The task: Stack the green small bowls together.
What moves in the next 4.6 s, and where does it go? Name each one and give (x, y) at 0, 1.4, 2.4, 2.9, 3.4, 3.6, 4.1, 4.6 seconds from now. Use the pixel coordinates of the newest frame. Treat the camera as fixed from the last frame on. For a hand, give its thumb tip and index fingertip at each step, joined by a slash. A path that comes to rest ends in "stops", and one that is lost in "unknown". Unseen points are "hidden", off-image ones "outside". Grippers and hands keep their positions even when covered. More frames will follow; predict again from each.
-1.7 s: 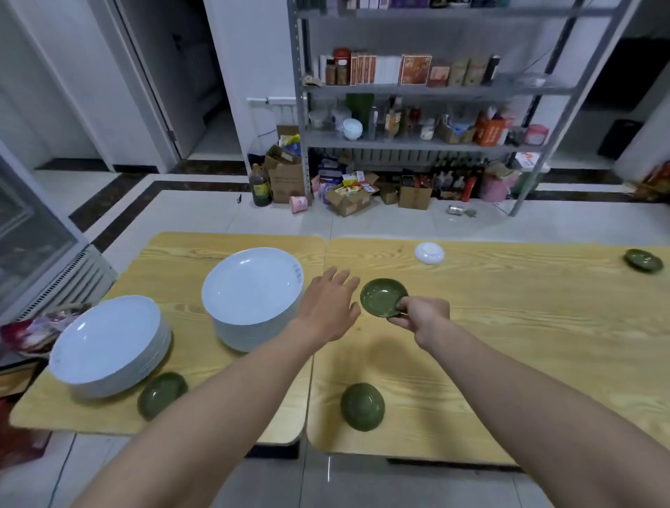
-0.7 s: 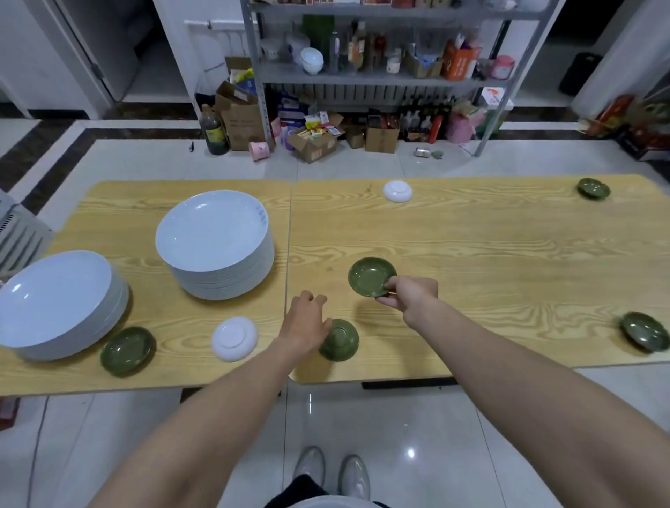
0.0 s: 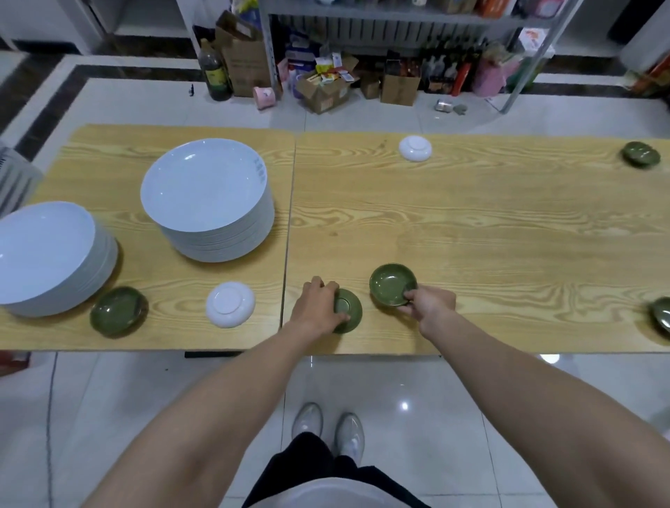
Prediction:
small green bowl: (393, 285) (405, 288) (405, 288) (405, 288) (405, 288) (405, 289) (393, 287) (410, 260)
small green bowl: (347, 310) (341, 311) (336, 305) (379, 279) (471, 268) (481, 278) (485, 274) (469, 239)
left hand: (351, 313)/(336, 286) (342, 315)/(324, 299) (306, 306)/(323, 295) (341, 289)/(341, 268) (404, 282)/(399, 254) (404, 292)/(395, 273) (392, 296)/(382, 279) (407, 266)/(401, 248)
right hand: (403, 298)/(409, 291) (338, 314)/(355, 320) (354, 312)/(349, 305) (398, 290)/(400, 277) (484, 283)/(489, 268) (490, 294)/(495, 277) (494, 289)/(497, 274) (477, 254)/(482, 243)

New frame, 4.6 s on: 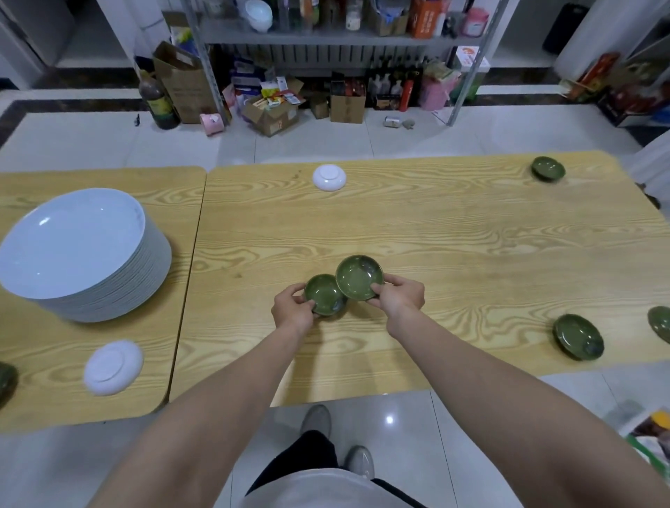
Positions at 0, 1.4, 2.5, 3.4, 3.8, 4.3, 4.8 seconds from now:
small green bowl: (359, 278) (331, 294) (322, 287) stops
left hand: (311, 305)/(306, 286) (305, 305)/(322, 281) (537, 275)/(528, 232) (625, 239)/(618, 203) (634, 212)/(625, 181) (625, 194)/(611, 168) (587, 186)/(574, 168)
right hand: (372, 291)/(379, 278) (345, 299)/(351, 290) (546, 286)/(561, 240) (637, 249)/(654, 211) (653, 221)/(663, 188) (647, 208)/(652, 183) (606, 199)/(610, 179)

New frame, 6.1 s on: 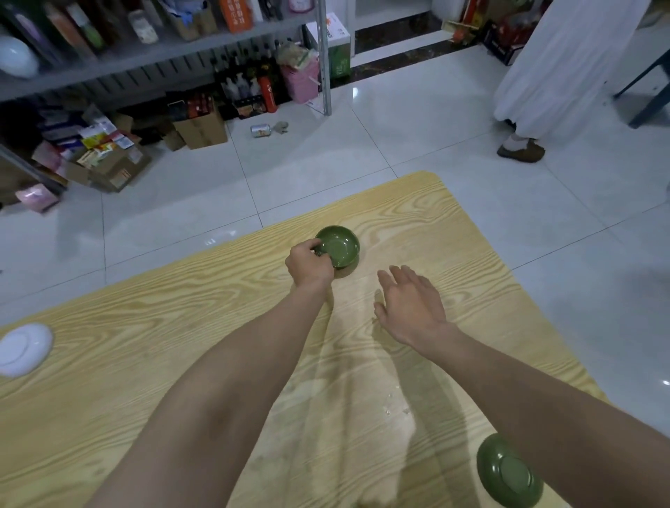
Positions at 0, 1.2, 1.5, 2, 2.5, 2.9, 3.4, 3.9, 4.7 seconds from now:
small green bowl: (337, 247) (275, 490) outside outside outside outside outside outside outside
left hand: (321, 259)/(321, 241) (255, 506)/(250, 474) outside/(237, 505) outside outside outside outside outside outside
right hand: (376, 296)/(382, 265) outside outside outside outside outside outside outside outside

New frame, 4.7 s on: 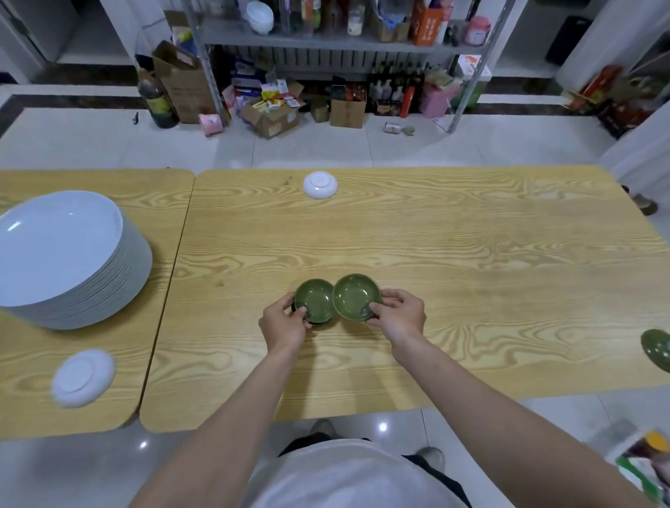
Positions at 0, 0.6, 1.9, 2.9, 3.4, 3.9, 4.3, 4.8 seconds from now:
small green bowl: (315, 300) (299, 304) hidden hidden hidden hidden hidden hidden
small green bowl: (356, 296) (322, 299) (316, 303) stops
left hand: (303, 306)/(292, 290) (294, 313)/(289, 295) (328, 308)/(326, 294) outside outside outside outside/(642, 334) (664, 349)/(655, 344)
right hand: (371, 308)/(378, 296) (339, 306)/(342, 292) (365, 332)/(363, 297) outside outside outside outside (669, 347)/outside

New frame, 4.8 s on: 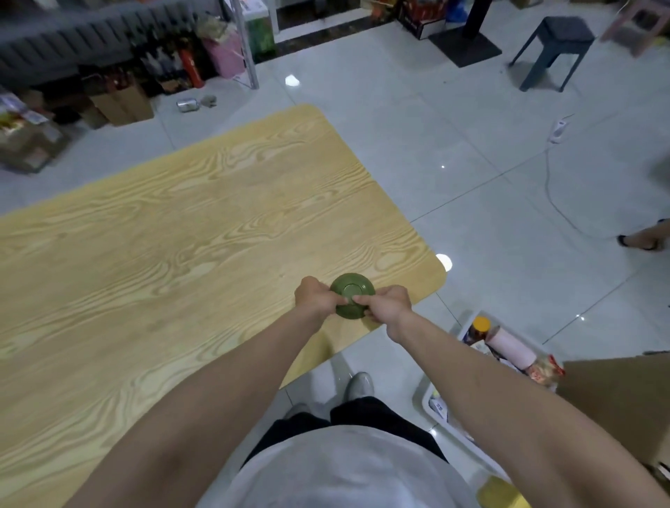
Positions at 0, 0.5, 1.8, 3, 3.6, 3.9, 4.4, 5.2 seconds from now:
small green bowl: (352, 295) (353, 285) (323, 287) outside outside outside outside outside
left hand: (347, 303)/(337, 301) (323, 281)/(333, 278) (279, 264)/(263, 237) outside outside outside outside outside
right hand: (351, 299)/(365, 301) (365, 311)/(365, 295) (342, 290)/(340, 275) outside outside outside outside outside

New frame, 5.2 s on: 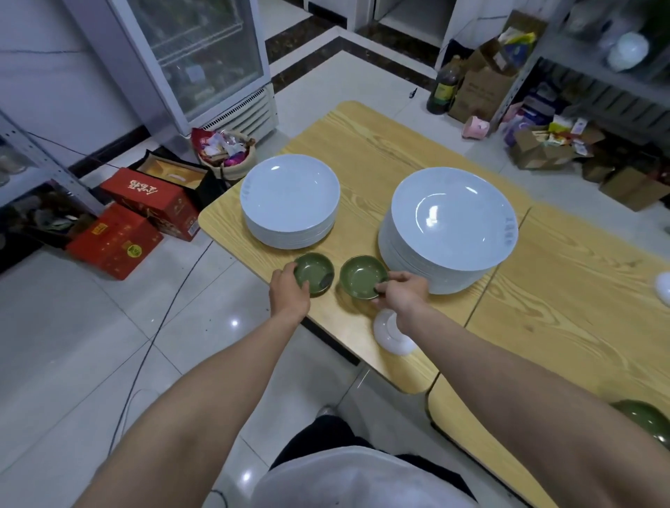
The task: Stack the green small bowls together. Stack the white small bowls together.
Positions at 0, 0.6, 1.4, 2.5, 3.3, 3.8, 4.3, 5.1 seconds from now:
small green bowl: (363, 278) (380, 292) outside outside outside outside outside outside
small green bowl: (313, 273) (328, 290) (550, 404) (640, 430) hidden hidden hidden hidden
left hand: (303, 280)/(294, 263) (310, 298)/(311, 279) (534, 410)/(532, 382) (629, 424)/(626, 405) (614, 416)/(622, 396) (610, 412)/(619, 394) (667, 406)/(657, 368) (557, 404)/(531, 354)
right hand: (378, 290)/(382, 278) (395, 306)/(401, 293) (658, 476)/(667, 457) outside (668, 449)/outside (659, 447)/(666, 434) outside (596, 415)/(602, 353)

